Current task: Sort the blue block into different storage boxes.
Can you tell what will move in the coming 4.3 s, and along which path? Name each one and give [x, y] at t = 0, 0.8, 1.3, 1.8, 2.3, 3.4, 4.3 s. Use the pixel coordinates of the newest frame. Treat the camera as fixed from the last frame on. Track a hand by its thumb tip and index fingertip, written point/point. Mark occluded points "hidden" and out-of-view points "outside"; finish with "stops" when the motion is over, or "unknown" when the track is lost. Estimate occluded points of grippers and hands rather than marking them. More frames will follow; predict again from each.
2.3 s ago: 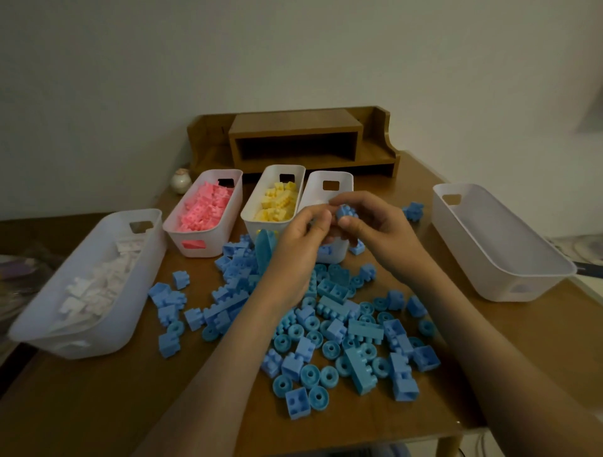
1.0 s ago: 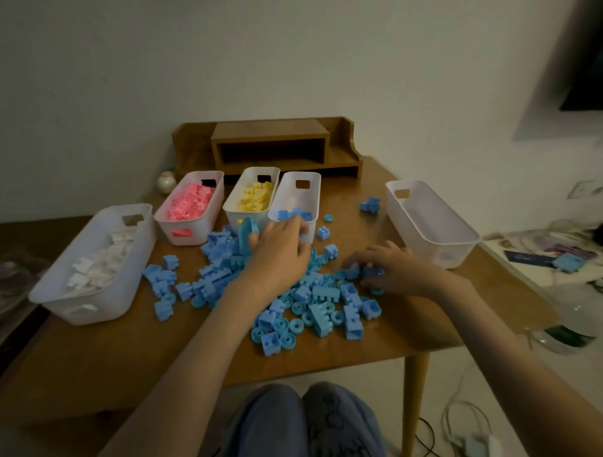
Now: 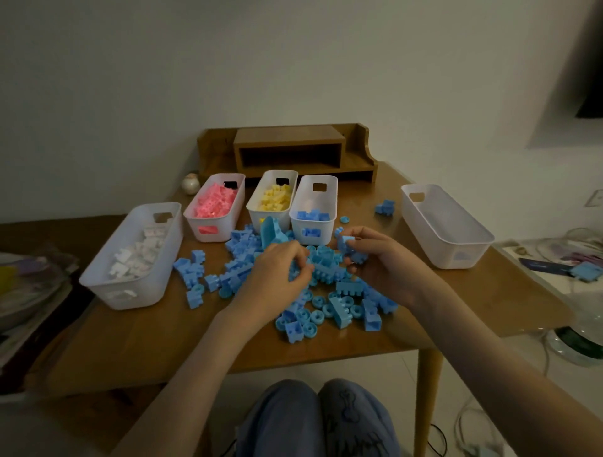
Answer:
small cluster of blue blocks: [384, 208] [384, 208] [384, 208] [384, 208] [384, 208] hidden [323, 200]
handful of small blue blocks: [352, 249] [305, 292] [290, 303] [292, 266] [306, 237] hidden [326, 202]
square blue block: [294, 332] [294, 332] [290, 304] hidden hidden hidden hidden
left hand: [313, 263]/[303, 269] [249, 263]/[252, 272] [222, 295]/[201, 275] [244, 288]/[233, 291] [269, 274]/[265, 267] [310, 203]/[318, 196] [323, 194]/[317, 186]
right hand: [344, 244]/[339, 238] [281, 300]/[289, 294] [284, 309]/[273, 305] [279, 264]/[280, 270] [296, 236]/[293, 246] [374, 214]/[373, 208] [326, 190]/[314, 185]

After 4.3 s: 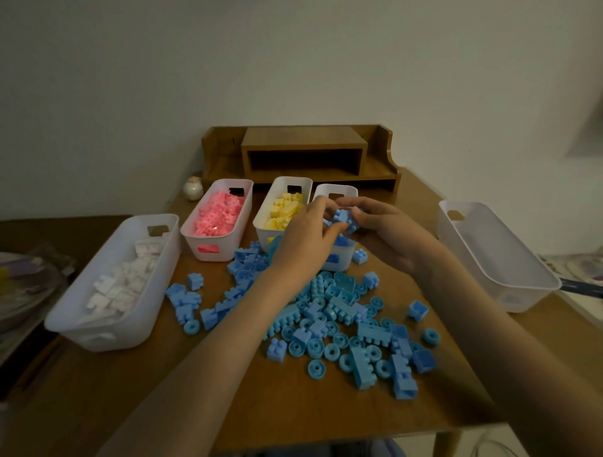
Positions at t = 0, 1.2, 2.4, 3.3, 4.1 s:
small cluster of blue blocks: [343, 221] [328, 232] hidden hidden hidden
handful of small blue blocks: [347, 224] [332, 235] hidden hidden hidden
long blue brick: [238, 302] [238, 302] [238, 302] [248, 297] [345, 206]
left hand: [344, 217]/[338, 206] [284, 301]/[296, 292] [209, 275]/[207, 263] [225, 323]/[209, 314] [277, 248]/[260, 243]
right hand: [348, 211]/[333, 203] [362, 271]/[352, 259] [271, 298]/[252, 294] [250, 303]/[235, 288] [333, 216]/[346, 201]

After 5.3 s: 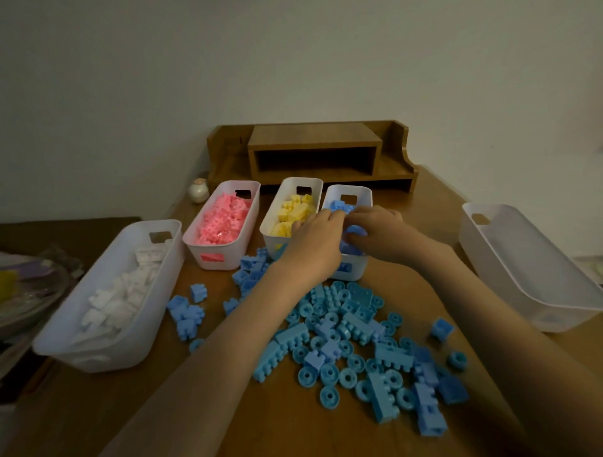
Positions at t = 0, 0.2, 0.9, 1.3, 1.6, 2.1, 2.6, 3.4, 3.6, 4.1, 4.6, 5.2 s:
square blue block: [452, 389] [452, 389] [433, 358] [423, 342] [427, 330] [412, 306] [395, 305] [374, 240] [370, 226] [359, 225] hidden hidden
short teal brick: hidden hidden hidden hidden hidden [367, 287] [338, 284] hidden hidden hidden hidden hidden
left hand: [327, 240]/[344, 207] [338, 249]/[351, 230] [337, 326]/[371, 311] [352, 327]/[382, 303] [361, 322]/[369, 312] [366, 288]/[360, 279] [331, 273]/[348, 278] [343, 271]/[331, 256] [345, 281]/[335, 266] [331, 222]/[329, 200] [350, 265]/[348, 229] [347, 346]/[340, 320]
right hand: [341, 229]/[335, 224] [349, 237]/[343, 216] [436, 410]/[402, 333] [400, 357]/[393, 329] [401, 334]/[402, 318] [413, 281]/[383, 290] [386, 276]/[358, 286] [358, 221]/[350, 225] [360, 210]/[345, 219] [379, 194]/[344, 213] [383, 204]/[363, 200] [400, 400]/[373, 324]

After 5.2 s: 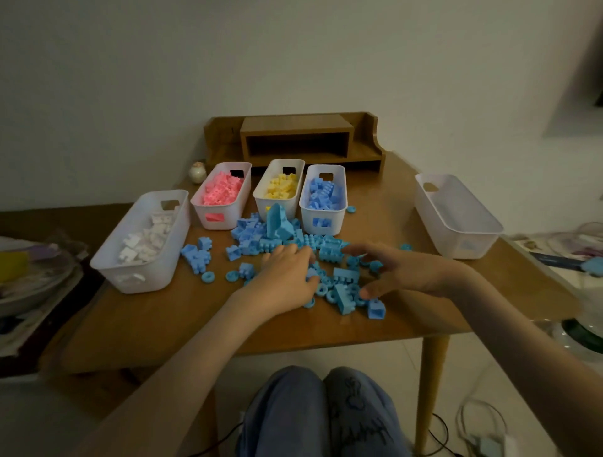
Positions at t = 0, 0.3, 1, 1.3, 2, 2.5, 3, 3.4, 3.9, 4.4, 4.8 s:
square blue block: [376, 309] [372, 302] [355, 239] [329, 233] [331, 192] [323, 193] hidden hidden hidden hidden hidden
bunch of little blue blocks: [197, 259] [197, 259] [197, 259] [197, 259] [197, 259] [191, 254] [186, 249] [196, 257] [210, 266] [223, 258] [232, 251]
left hand: [320, 268]/[316, 255] [318, 264]/[317, 260] [306, 238]/[309, 227] [313, 232]/[315, 222] [290, 218]/[299, 207] [234, 238]/[240, 230] [206, 263]/[213, 246] [199, 274]/[198, 252] [214, 261]/[217, 256] [234, 251]/[239, 245] [244, 263]/[249, 264]
right hand: [355, 294]/[338, 251] [363, 312]/[352, 270] [355, 226]/[338, 236] [329, 222]/[312, 231] [327, 193]/[325, 187] [333, 199]/[330, 174] [304, 269]/[289, 255] [300, 261]/[294, 246] [285, 276]/[288, 260] [284, 274]/[272, 268] [281, 251]/[277, 246]

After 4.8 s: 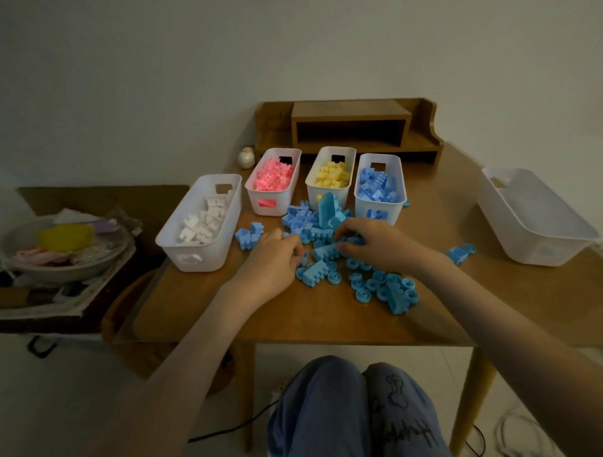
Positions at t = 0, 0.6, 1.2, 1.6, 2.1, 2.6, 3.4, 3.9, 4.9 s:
large teal scoop-shaped block: [330, 210] [330, 210] [330, 210] [330, 210] [333, 213] [370, 223] [404, 228] stops
bunch of little blue blocks: [287, 237] [362, 186] [374, 189] hidden hidden hidden hidden hidden hidden
handful of blue bricks: hidden hidden hidden hidden [302, 213] [302, 213] [306, 220] [306, 225] [356, 182]
handful of blue bricks: hidden hidden hidden hidden [297, 237] [292, 233] [289, 230] [290, 235] [305, 209]
left hand: [298, 250]/[302, 252] [355, 187]/[358, 189] [354, 202]/[363, 186] [295, 219]/[309, 209] [299, 235]/[304, 223] [297, 227]/[298, 219] [281, 219]/[275, 210] [295, 238]/[289, 219] [302, 206]/[305, 194]
right hand: [336, 242]/[331, 235] [377, 193]/[376, 170] [383, 193]/[372, 174] [339, 238]/[325, 213] [332, 224]/[328, 215] [371, 202]/[387, 225] [305, 225]/[299, 216] [301, 236]/[294, 223] [348, 189]/[351, 176]

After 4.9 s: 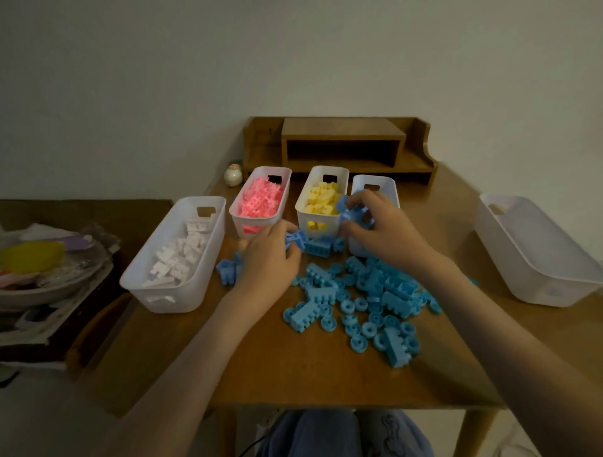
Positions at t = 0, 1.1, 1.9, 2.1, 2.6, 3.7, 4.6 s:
handful of blue bricks: [351, 213] [382, 208] hidden hidden hidden hidden hidden
handful of blue bricks: [295, 240] [372, 201] hidden hidden hidden hidden hidden
clump of small blue blocks: [228, 270] [228, 270] [246, 271] [251, 271] [263, 271] [250, 255] [259, 251]
clump of small blue blocks: hidden [282, 242] [282, 242] [282, 247] [291, 252] [294, 232] [307, 238]
left hand: [292, 237]/[295, 223] [369, 200]/[373, 174] [252, 255]/[253, 217] [252, 257]/[257, 225] [256, 236]/[262, 218] [234, 225]/[260, 235] [260, 229]/[276, 237]
right hand: [342, 220]/[345, 205] [383, 200]/[375, 177] [296, 250]/[285, 227] [277, 256]/[280, 233] [284, 260]/[283, 247] [289, 232]/[291, 229] [302, 220]/[289, 233]

